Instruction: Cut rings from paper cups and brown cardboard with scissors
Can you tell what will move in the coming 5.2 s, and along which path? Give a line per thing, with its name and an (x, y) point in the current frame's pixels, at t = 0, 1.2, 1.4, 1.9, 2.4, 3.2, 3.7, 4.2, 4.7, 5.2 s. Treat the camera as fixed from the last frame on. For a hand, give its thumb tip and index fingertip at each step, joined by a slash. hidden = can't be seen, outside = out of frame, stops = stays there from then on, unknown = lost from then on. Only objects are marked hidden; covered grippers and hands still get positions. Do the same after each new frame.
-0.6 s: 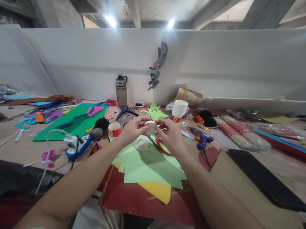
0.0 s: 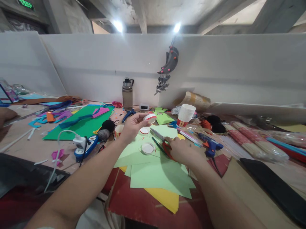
red and white paper cup base: (150, 118) (142, 112) stops
left hand: (149, 121)/(150, 115) (143, 114)/(142, 110) (144, 115)/(143, 110) (144, 115)/(143, 110) (145, 116)/(144, 111) (144, 116)/(143, 111) (144, 115)/(143, 111) (143, 114)/(141, 110) stops
right hand: (172, 148)/(166, 138) (156, 140)/(155, 142) (156, 140)/(156, 143) (156, 140)/(156, 144) (156, 140)/(156, 144) (159, 141)/(157, 146) (159, 141)/(158, 146) (157, 143)/(153, 139) (159, 137)/(163, 146) (159, 138)/(163, 147)

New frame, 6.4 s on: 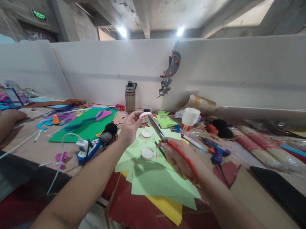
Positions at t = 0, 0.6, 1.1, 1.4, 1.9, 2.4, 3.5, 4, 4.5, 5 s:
red and white paper cup base: (145, 116) (143, 120) (149, 125) (159, 134) (160, 140) (156, 140) (142, 124) stops
scissors with red and yellow handles: (166, 142) (169, 140) (170, 147) (172, 153) (172, 153) (172, 153) (171, 147) (170, 137) (167, 139) (166, 140)
left hand: (145, 117)/(143, 113) (142, 116)/(142, 113) (149, 122)/(150, 119) (162, 132)/(161, 129) (164, 136)/(164, 135) (163, 137)/(162, 138) (145, 118)/(145, 120) stops
right hand: (161, 142)/(167, 153) (168, 141)/(169, 140) (169, 142)/(169, 139) (162, 136)/(166, 129) (164, 135)/(165, 138) (163, 135)/(164, 139) (180, 154)/(174, 145) (172, 141)/(165, 129) (168, 141)/(164, 131) (167, 142)/(163, 133)

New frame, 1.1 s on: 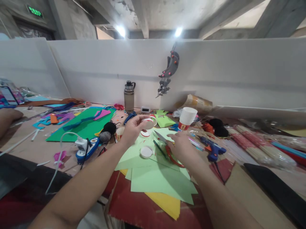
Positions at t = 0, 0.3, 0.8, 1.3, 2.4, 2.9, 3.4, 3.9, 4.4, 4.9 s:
red and white paper cup base: (148, 123) (158, 132) (158, 139) (155, 139) (140, 123) (139, 121) (140, 122) stops
scissors with red and yellow handles: (168, 145) (170, 150) (170, 150) (170, 150) (169, 146) (168, 136) (165, 138) stops
left hand: (148, 121)/(149, 118) (160, 131)/(160, 128) (162, 135)/(163, 134) (161, 136)/(161, 136) (144, 117)/(144, 119) (142, 116)/(142, 118) (143, 117)/(143, 118) (143, 117)/(143, 118) stops
right hand: (167, 140)/(167, 138) (161, 134)/(164, 127) (163, 134)/(163, 137) (161, 134)/(163, 137) (178, 152)/(172, 143) (170, 140)/(164, 128) (166, 140)/(162, 130) (166, 140)/(161, 131) stops

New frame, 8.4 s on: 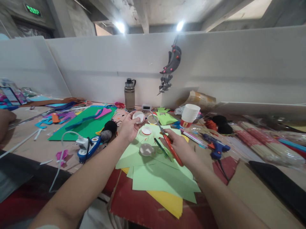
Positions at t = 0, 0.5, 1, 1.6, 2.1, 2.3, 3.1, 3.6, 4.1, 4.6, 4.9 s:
red and white paper cup base: (139, 118) (157, 131) (157, 133) (137, 117) (139, 116) (139, 117) (141, 117) (141, 119) stops
scissors with red and yellow handles: (165, 136) (176, 129) (178, 130) (167, 138) (158, 142) (159, 142) (159, 142) (163, 140) (166, 137) stops
left hand: (141, 117)/(137, 112) (158, 131)/(157, 124) (161, 132)/(160, 126) (139, 115)/(135, 110) (141, 116)/(136, 112) (143, 116)/(138, 113) (142, 118)/(143, 113) (141, 115)/(142, 113) (143, 115)/(142, 112) stops
right hand: (162, 138)/(160, 134) (163, 131)/(172, 120) (164, 131)/(169, 124) (161, 138)/(160, 141) (154, 143)/(154, 151) (154, 143)/(157, 155) (154, 143)/(156, 150) (158, 142)/(160, 147) (169, 140)/(166, 130) stops

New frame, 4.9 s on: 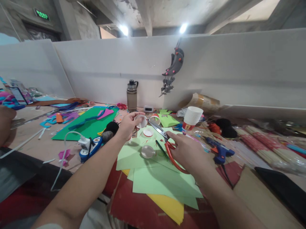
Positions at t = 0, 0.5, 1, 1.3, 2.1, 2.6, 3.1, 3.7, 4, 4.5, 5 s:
red and white paper cup base: (142, 122) (142, 122) (142, 123) (143, 123) (143, 124) (143, 124) (142, 124) (142, 123) (143, 124) (146, 127) (148, 127)
scissors with red and yellow handles: (166, 139) (166, 140) (166, 140) (166, 140) (166, 139) (167, 139) (167, 139) (168, 140) (173, 140) (172, 144) (177, 147)
left hand: (146, 117)/(145, 114) (147, 117)/(145, 117) (147, 119)/(146, 118) (147, 119)/(146, 118) (148, 119)/(147, 119) (148, 118)/(147, 120) (147, 118)/(146, 120) (147, 117)/(146, 119) (149, 122)/(146, 118) (153, 129)/(153, 123) (149, 126)/(149, 121)
right hand: (171, 142)/(167, 133) (170, 142)/(165, 135) (171, 143)/(166, 136) (170, 143)/(166, 137) (171, 142)/(167, 135) (170, 142)/(167, 136) (171, 142)/(167, 136) (171, 142)/(167, 135) (176, 143)/(174, 139) (172, 142)/(174, 143) (150, 157)/(148, 150)

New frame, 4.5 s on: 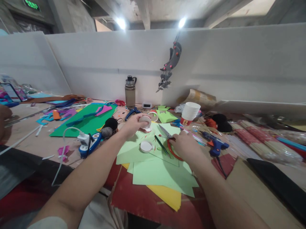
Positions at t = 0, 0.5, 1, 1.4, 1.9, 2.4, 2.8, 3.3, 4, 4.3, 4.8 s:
red and white paper cup base: (144, 122) (146, 122) (150, 127) (157, 125) (153, 131) (144, 129) (138, 123) (137, 122) stops
white paper cup base: (146, 146) (147, 147) (162, 131) (166, 128) (162, 130) (152, 121) (143, 114) (141, 113) stops
scissors with red and yellow handles: (170, 139) (174, 141) (174, 141) (174, 141) (174, 141) (174, 141) (171, 140) (167, 130) (163, 133) stops
left hand: (151, 124)/(151, 119) (148, 121)/(147, 116) (153, 127)/(151, 124) (158, 124)/(163, 120) (156, 133)/(158, 125) (152, 120)/(149, 121) (142, 113)/(140, 113) (140, 112)/(138, 111) (140, 111)/(138, 110) stops
right hand: (170, 137)/(172, 137) (148, 152)/(147, 145) (158, 136)/(163, 123) (162, 132)/(167, 120) (159, 135)/(161, 121) (167, 135)/(167, 129) (178, 147)/(174, 137) (167, 134)/(164, 122) (165, 137)/(158, 128) stops

